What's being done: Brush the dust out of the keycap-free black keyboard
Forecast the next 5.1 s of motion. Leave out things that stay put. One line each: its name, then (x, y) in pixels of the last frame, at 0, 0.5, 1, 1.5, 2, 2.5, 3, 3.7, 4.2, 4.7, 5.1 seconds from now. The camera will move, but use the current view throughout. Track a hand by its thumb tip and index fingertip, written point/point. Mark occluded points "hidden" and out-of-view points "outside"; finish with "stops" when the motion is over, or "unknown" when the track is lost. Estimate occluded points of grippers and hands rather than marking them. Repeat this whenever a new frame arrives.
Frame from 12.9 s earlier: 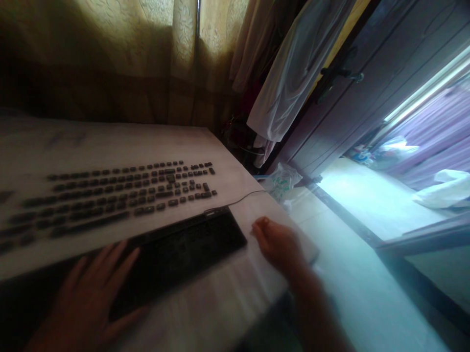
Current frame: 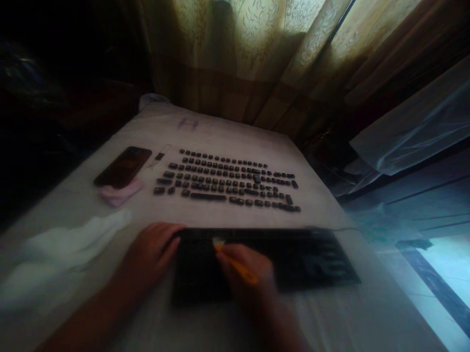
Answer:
small orange-handled brush: (235, 262) (207, 264) (208, 282) (228, 287) (229, 285) (234, 299) (242, 299) (269, 293) (283, 290) (257, 299) (146, 217)
left hand: (177, 237)/(184, 229) (177, 238)/(185, 230) (177, 238)/(185, 229) (177, 238)/(185, 229) (178, 238)/(186, 229) (178, 238)/(185, 229) (177, 238)/(185, 229) (178, 237)/(185, 229) (180, 238)/(185, 227) (211, 286)/(218, 280) (123, 230)/(137, 222)
right hand: (222, 251)/(218, 255) (198, 260)/(190, 260) (198, 281)/(188, 287) (213, 284)/(204, 292) (217, 282)/(209, 294) (220, 296)/(214, 312) (230, 290)/(224, 307) (251, 286)/(244, 299) (263, 278)/(254, 279) (239, 291)/(235, 281) (279, 271)/(271, 263)

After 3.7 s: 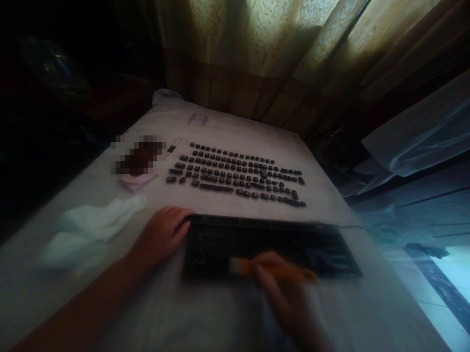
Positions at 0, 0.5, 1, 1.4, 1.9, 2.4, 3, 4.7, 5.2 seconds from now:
small orange-handled brush: (272, 271) (280, 264) (254, 258) (165, 194) (166, 198) (139, 192) (151, 199) stops
crumpled white wipe: (71, 252) (71, 252) (71, 252) (71, 252) (71, 252) (71, 252) (80, 248) (87, 247) (114, 232)
left hand: (188, 221)/(194, 215) (191, 220)/(195, 212) (219, 261)/(225, 259) (141, 209)/(152, 204) (143, 217)/(154, 209) (118, 211)/(130, 202) (97, 205)/(99, 211) (79, 252)/(86, 239) (113, 225)/(129, 227)
right hand: (255, 265)/(248, 276) (266, 259)/(258, 261) (245, 264)/(240, 259) (282, 254)/(274, 249) (284, 261)/(276, 254) (282, 259)/(274, 252) (287, 261)/(278, 253) (281, 259)/(274, 250) (276, 268)/(268, 257)

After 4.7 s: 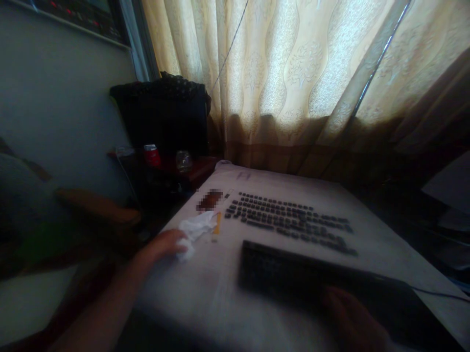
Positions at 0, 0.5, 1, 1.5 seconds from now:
crumpled white wipe: (185, 248) (205, 237) (289, 251) (301, 265)
left hand: (184, 248)/(186, 243) (207, 231)/(210, 237) (287, 252)/(286, 245) (293, 261)/(292, 260)
right hand: (328, 296)/(323, 291) (318, 293)/(312, 287) (294, 263)/(286, 250) (314, 255)/(304, 256)

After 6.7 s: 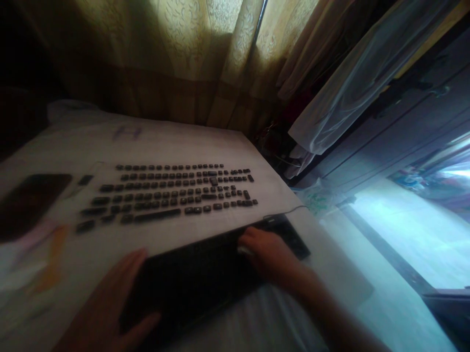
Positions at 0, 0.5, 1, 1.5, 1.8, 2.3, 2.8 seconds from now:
crumpled white wipe: (245, 250) (241, 251) (237, 253) (247, 241) (241, 248) (256, 246) (239, 283)
left hand: (145, 305)/(138, 258) (146, 305)/(139, 257) (147, 304)/(142, 257) (148, 303)/(142, 256) (148, 304)/(142, 256) (148, 303)/(142, 255) (216, 299)/(223, 266)
right hand: (251, 252)/(239, 250) (248, 253)/(236, 251) (245, 255)/(231, 254) (247, 244)/(240, 242) (244, 250)/(237, 248) (249, 242)/(241, 238) (235, 268)/(231, 266)

